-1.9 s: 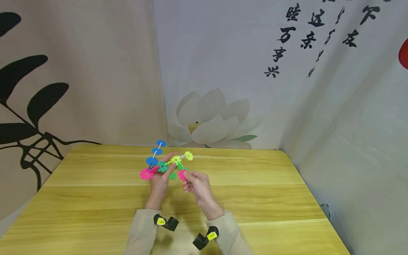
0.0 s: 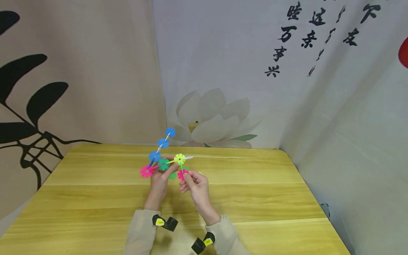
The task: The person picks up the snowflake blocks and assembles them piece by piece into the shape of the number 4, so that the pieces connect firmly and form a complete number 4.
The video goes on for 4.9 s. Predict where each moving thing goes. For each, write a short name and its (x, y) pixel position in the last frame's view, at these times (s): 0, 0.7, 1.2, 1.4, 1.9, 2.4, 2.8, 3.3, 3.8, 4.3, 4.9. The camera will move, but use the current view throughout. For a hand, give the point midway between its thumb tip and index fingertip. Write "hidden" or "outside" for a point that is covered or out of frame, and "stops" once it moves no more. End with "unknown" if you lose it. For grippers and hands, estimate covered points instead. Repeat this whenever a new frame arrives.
green snowflake block: (186, 169) (186, 169) (186, 169) (186, 169) (186, 169) (186, 169) (195, 163) (192, 155) (185, 156) (182, 155) (182, 158)
right hand: (179, 175) (179, 174) (182, 170) (181, 169) (183, 171) (183, 167) (192, 158) (190, 152) (183, 152) (179, 153) (177, 158)

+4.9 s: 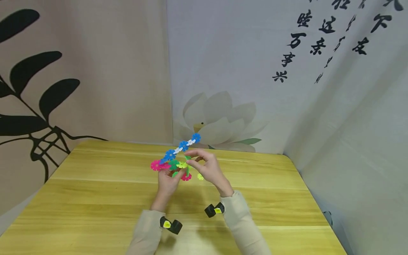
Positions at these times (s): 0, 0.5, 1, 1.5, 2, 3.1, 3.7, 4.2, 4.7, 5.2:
multicolored snowflake block assembly: (173, 165) (173, 164) (172, 164) (171, 163) (171, 163) (170, 163) (165, 161) (164, 161) (163, 157) (168, 158)
pink snowflake block: (186, 177) (187, 176) (185, 176) (184, 175) (184, 175) (184, 176) (180, 173) (179, 172) (177, 168) (181, 169)
green snowflake block: (189, 158) (191, 157) (192, 157) (191, 156) (190, 155) (188, 158) (183, 153) (182, 153) (181, 149) (185, 150)
green snowflake block: (175, 174) (175, 174) (175, 174) (175, 174) (175, 174) (175, 174) (175, 174) (175, 174) (178, 173) (197, 149)
left hand: (182, 166) (182, 165) (182, 165) (179, 164) (179, 164) (180, 166) (175, 164) (173, 163) (173, 159) (177, 160)
right hand: (183, 158) (185, 156) (188, 156) (187, 156) (186, 155) (184, 158) (182, 164) (173, 176) (179, 169) (196, 149)

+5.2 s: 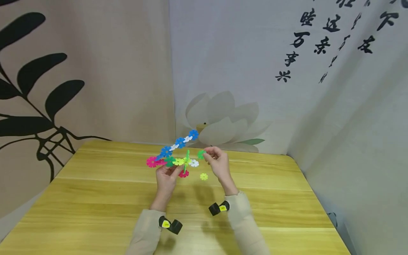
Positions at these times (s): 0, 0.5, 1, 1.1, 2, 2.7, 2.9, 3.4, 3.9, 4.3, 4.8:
yellow snowflake block: (204, 176) (204, 176) (204, 176) (204, 176) (204, 176) (204, 176) (204, 176) (205, 174) (206, 175) (206, 168) (204, 164)
green snowflake block: (201, 154) (196, 148) (194, 152) (194, 153) (192, 150) (189, 147) stops
right hand: (199, 153) (196, 145) (192, 149) (191, 150) (202, 151) (203, 175) (201, 176) (199, 175) (202, 175) (203, 167) (203, 163)

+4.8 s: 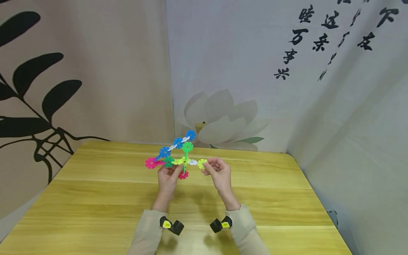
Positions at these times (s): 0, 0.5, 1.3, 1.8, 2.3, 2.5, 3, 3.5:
multicolored snowflake block assembly: (169, 162) (168, 162) (168, 164) (170, 164) (173, 164) (176, 164) (185, 166) (188, 179)
pink snowflake block: (184, 175) (183, 175) (182, 178) (186, 177) (188, 178) (190, 178) (200, 179) (202, 191)
yellow snowflake block: (202, 164) (201, 164) (199, 166) (202, 163) (205, 166) (206, 167) (215, 168) (216, 179)
green snowflake block: (187, 154) (185, 155) (186, 158) (187, 155) (191, 158) (193, 158) (200, 159) (202, 172)
green snowflake block: (187, 147) (186, 148) (187, 151) (187, 148) (192, 151) (194, 151) (201, 152) (202, 165)
left hand: (179, 164) (178, 165) (178, 167) (180, 167) (183, 166) (185, 167) (185, 174) (178, 166)
right hand: (201, 163) (201, 163) (199, 167) (198, 163) (192, 165) (194, 166) (202, 166) (204, 178)

